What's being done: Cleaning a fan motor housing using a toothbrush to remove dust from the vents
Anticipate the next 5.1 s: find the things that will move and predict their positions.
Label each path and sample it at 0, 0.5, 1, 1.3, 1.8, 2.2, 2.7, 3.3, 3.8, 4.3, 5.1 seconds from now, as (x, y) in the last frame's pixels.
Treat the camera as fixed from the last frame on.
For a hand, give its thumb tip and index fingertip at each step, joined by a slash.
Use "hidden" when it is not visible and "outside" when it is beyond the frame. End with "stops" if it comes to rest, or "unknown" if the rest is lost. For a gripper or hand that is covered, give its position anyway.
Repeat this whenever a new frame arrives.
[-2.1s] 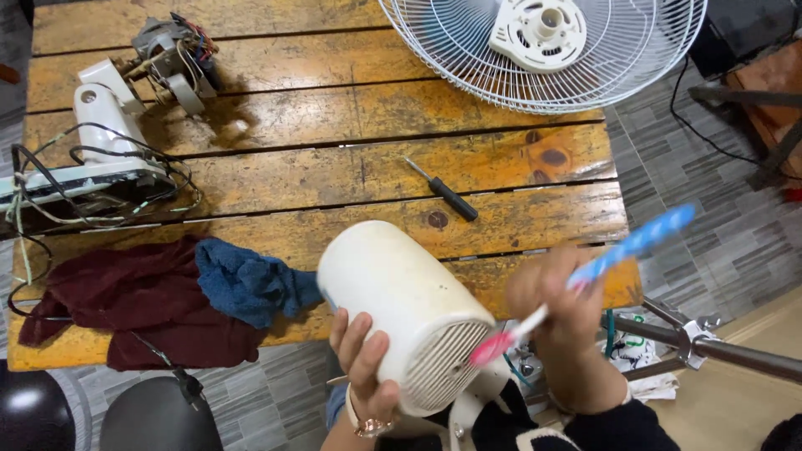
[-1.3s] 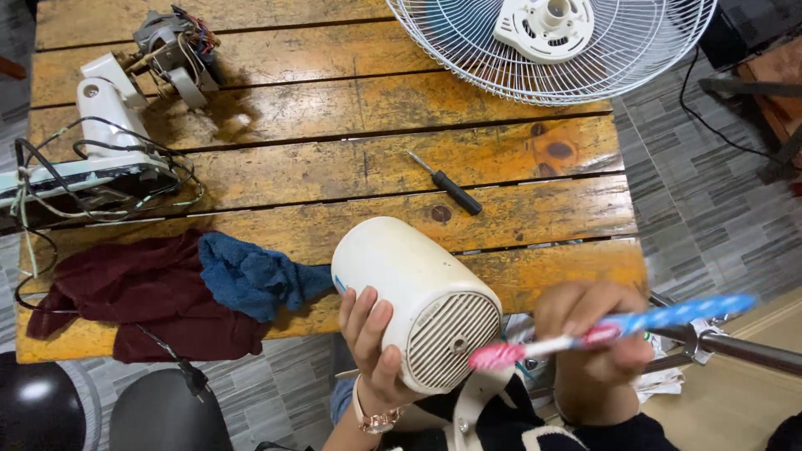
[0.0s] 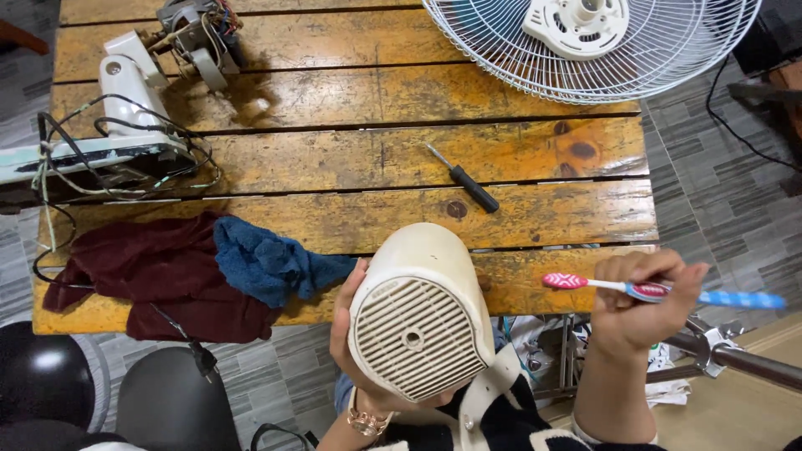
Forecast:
white vented fan motor housing: (420, 313) (429, 314) (433, 313) (429, 319) (431, 305) (425, 308) (437, 305) (428, 297) (436, 297) (433, 292) (445, 284)
blue and pink toothbrush: (659, 292) (574, 372) (586, 337) (616, 313) (546, 394) (554, 379) (574, 345) (575, 322) (631, 398) (603, 391) (596, 279)
left hand: (351, 324)/(353, 261) (478, 356)/(358, 303) (492, 364)/(370, 306) (486, 372)/(378, 332) (471, 358)/(408, 343) (484, 369)/(405, 343) (499, 360)/(437, 322) (486, 348)/(449, 334) (485, 368)/(484, 368) (481, 357)/(483, 358) (483, 332)/(477, 259)
right hand: (695, 276)/(642, 290) (562, 368)/(563, 369) (567, 336)/(572, 344) (607, 303)/(620, 311) (543, 400)/(545, 394) (548, 364)/(557, 371) (570, 327)/(577, 344) (618, 311)/(572, 309) (569, 427)/(576, 413) (526, 401)/(542, 407) (585, 269)/(589, 280)

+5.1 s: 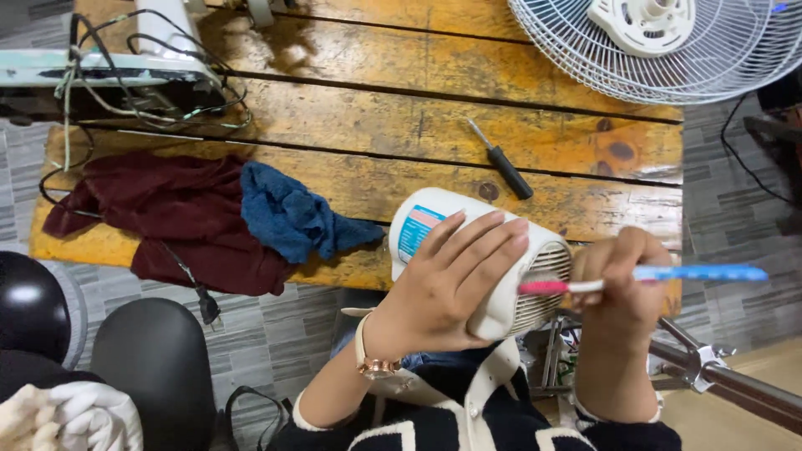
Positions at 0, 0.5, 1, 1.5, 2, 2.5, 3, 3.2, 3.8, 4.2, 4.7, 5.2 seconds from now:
white vented fan motor housing: (482, 261) (494, 270) (506, 278) (476, 280) (472, 284) (485, 285) (479, 291) (452, 267) (442, 275) (440, 276) (441, 264) (447, 269)
blue and pink toothbrush: (639, 276) (663, 288) (637, 331) (628, 334) (652, 315) (633, 327) (624, 351) (598, 383) (543, 385) (539, 374) (533, 379) (620, 363)
left hand: (511, 314)/(525, 238) (519, 335)/(528, 246) (526, 342)/(517, 223) (518, 349)/(446, 263) (512, 335)/(412, 245) (534, 352)/(421, 251) (522, 357)/(405, 259) (492, 349)/(388, 285) (410, 332)/(363, 272) (360, 325)/(359, 269) (460, 322)/(385, 325) (494, 309)/(373, 272)
right hand: (631, 264)/(630, 277) (619, 279)/(635, 295) (660, 333)/(616, 314) (628, 311)/(619, 328) (640, 301)/(632, 322) (616, 313)/(610, 330) (632, 344)/(616, 352) (657, 419)/(608, 379) (558, 416)/(560, 384) (545, 391)/(549, 367) (533, 389)/(544, 368) (674, 395)/(629, 352)

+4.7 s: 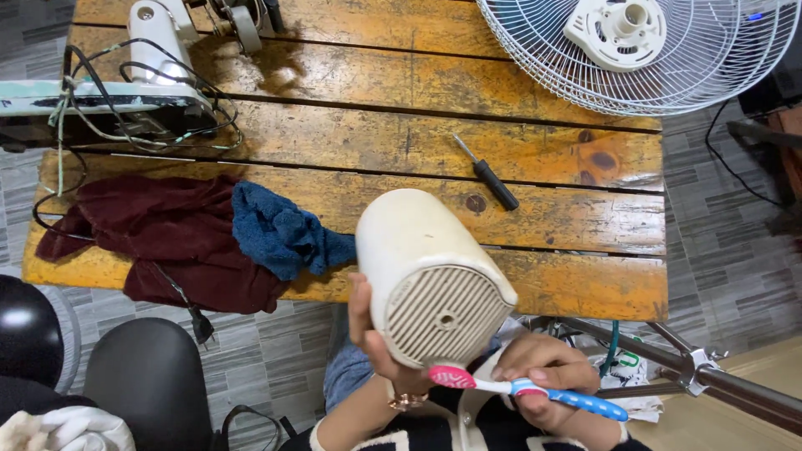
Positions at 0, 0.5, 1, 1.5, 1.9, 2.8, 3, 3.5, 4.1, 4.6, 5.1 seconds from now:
white vented fan motor housing: (432, 278) (438, 282) (454, 295) (469, 303) (463, 300) (449, 300) (457, 297) (435, 301) (439, 295) (440, 296) (451, 300)
blue and pink toothbrush: (528, 390) (612, 371) (635, 324) (599, 378) (648, 359) (695, 320) (667, 368) (644, 340) (647, 351) (675, 340) (603, 390)
left hand: (454, 335)/(379, 340) (487, 320)/(365, 289) (508, 346)/(426, 325) (496, 360)/(431, 354) (485, 360)/(445, 370) (485, 345)/(431, 362) (482, 353)/(438, 365) (476, 322)/(411, 373) (471, 345)/(419, 364) (478, 338)/(419, 366) (485, 349)/(429, 368)
right hand: (528, 400)/(537, 378) (665, 400)/(621, 359) (662, 317)/(633, 318) (636, 355)/(607, 356) (693, 350)/(651, 349) (660, 295)/(723, 281) (716, 345)/(677, 349) (693, 320)/(659, 325) (676, 349)/(624, 355) (717, 330)/(676, 335) (650, 377)/(610, 380)

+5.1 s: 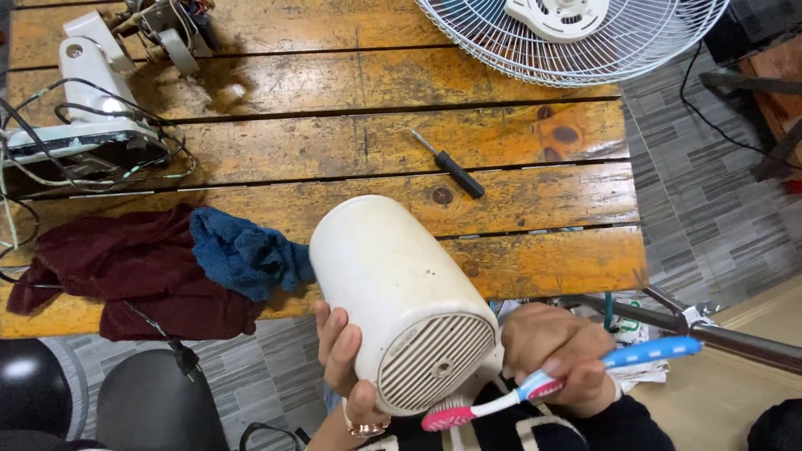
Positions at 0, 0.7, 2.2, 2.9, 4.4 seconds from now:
white vented fan motor housing: (405, 304) (396, 307) (363, 304) (385, 328) (351, 223)
blue and pink toothbrush: (556, 380) (586, 350) (536, 388) (636, 272) (628, 271)
left hand: (449, 346)/(378, 380) (462, 340)/(395, 399) (410, 331)/(351, 400) (436, 358)/(303, 425) (405, 273)/(279, 214)
right hand: (598, 362)/(565, 367) (595, 331)/(577, 352) (538, 376)/(549, 390) (686, 271)/(648, 267) (678, 277)/(636, 270)

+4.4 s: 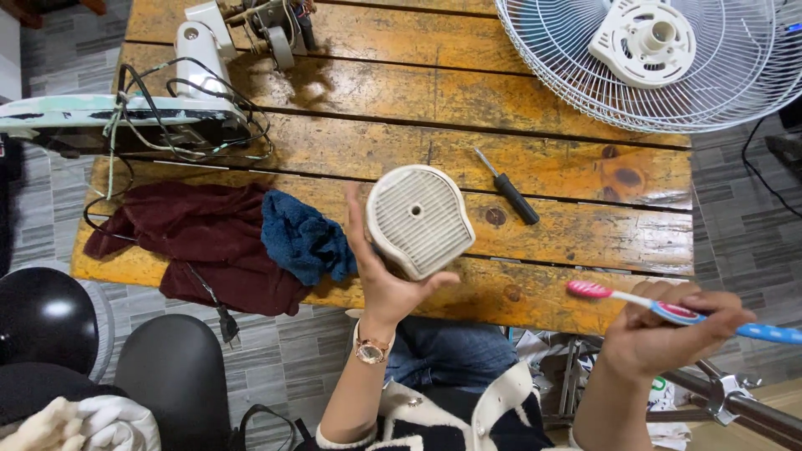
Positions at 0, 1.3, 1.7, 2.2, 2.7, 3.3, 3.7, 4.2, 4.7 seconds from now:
white vented fan motor housing: (419, 222) (428, 224) (427, 219) (429, 218) (418, 254) (404, 268) (415, 270) (404, 275) (403, 258)
blue and pink toothbrush: (683, 314) (457, 295) (491, 317) (538, 325) (636, 297) (632, 306) (628, 367) (505, 345) (469, 322)
left hand: (459, 278)/(357, 203) (464, 264)/(372, 194) (462, 263)/(372, 191) (467, 257)/(373, 191) (327, 235)/(364, 207) (323, 240)/(358, 213) (324, 245)/(361, 219) (308, 265)/(339, 232) (311, 243)/(346, 214)
right hand: (739, 327)/(691, 315) (464, 316)/(460, 303) (495, 335)/(486, 319) (542, 333)/(535, 325) (646, 311)/(654, 288) (643, 324)/(644, 301) (660, 406)/(642, 377) (514, 352)/(509, 354) (483, 328)/(471, 330)

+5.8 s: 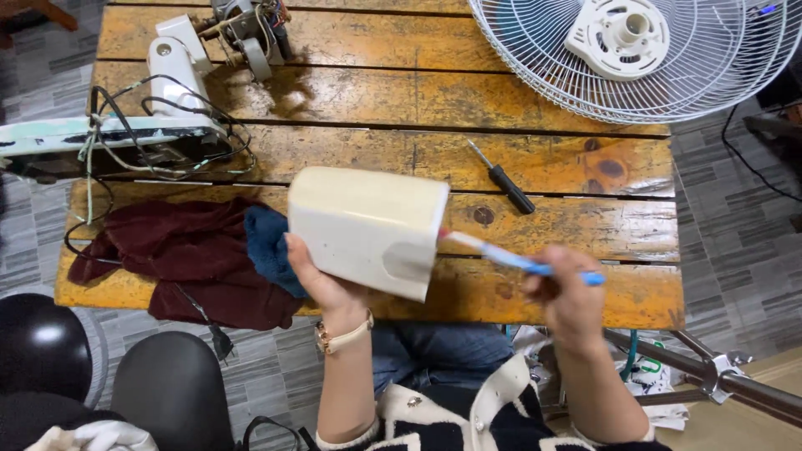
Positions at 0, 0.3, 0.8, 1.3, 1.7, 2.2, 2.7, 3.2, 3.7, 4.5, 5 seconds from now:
white vented fan motor housing: (368, 231) (357, 199) (393, 178) (392, 177) (469, 254) (471, 247) stops
blue and pink toothbrush: (516, 259) (563, 264) (565, 240) (578, 260) (612, 280) (579, 228) (586, 219) (573, 227) (572, 240) (588, 225) (588, 233)
left hand: (286, 236)/(316, 210) (373, 223)/(280, 199) (432, 212)/(365, 162) (433, 234)/(335, 164) (495, 304)/(421, 236) (506, 291)/(426, 231) (503, 287)/(428, 230) (504, 289)/(430, 230) (509, 304)/(431, 232) (501, 293)/(438, 222) (503, 288)/(438, 221)
right hand: (551, 258)/(536, 261) (643, 255)/(596, 266) (606, 267)/(585, 251) (616, 295)/(597, 285) (663, 274)/(638, 274) (608, 208)/(591, 217) (604, 196)/(588, 206) (593, 203)/(578, 216) (599, 212)/(580, 225) (603, 205)/(592, 216) (600, 216)/(591, 222)

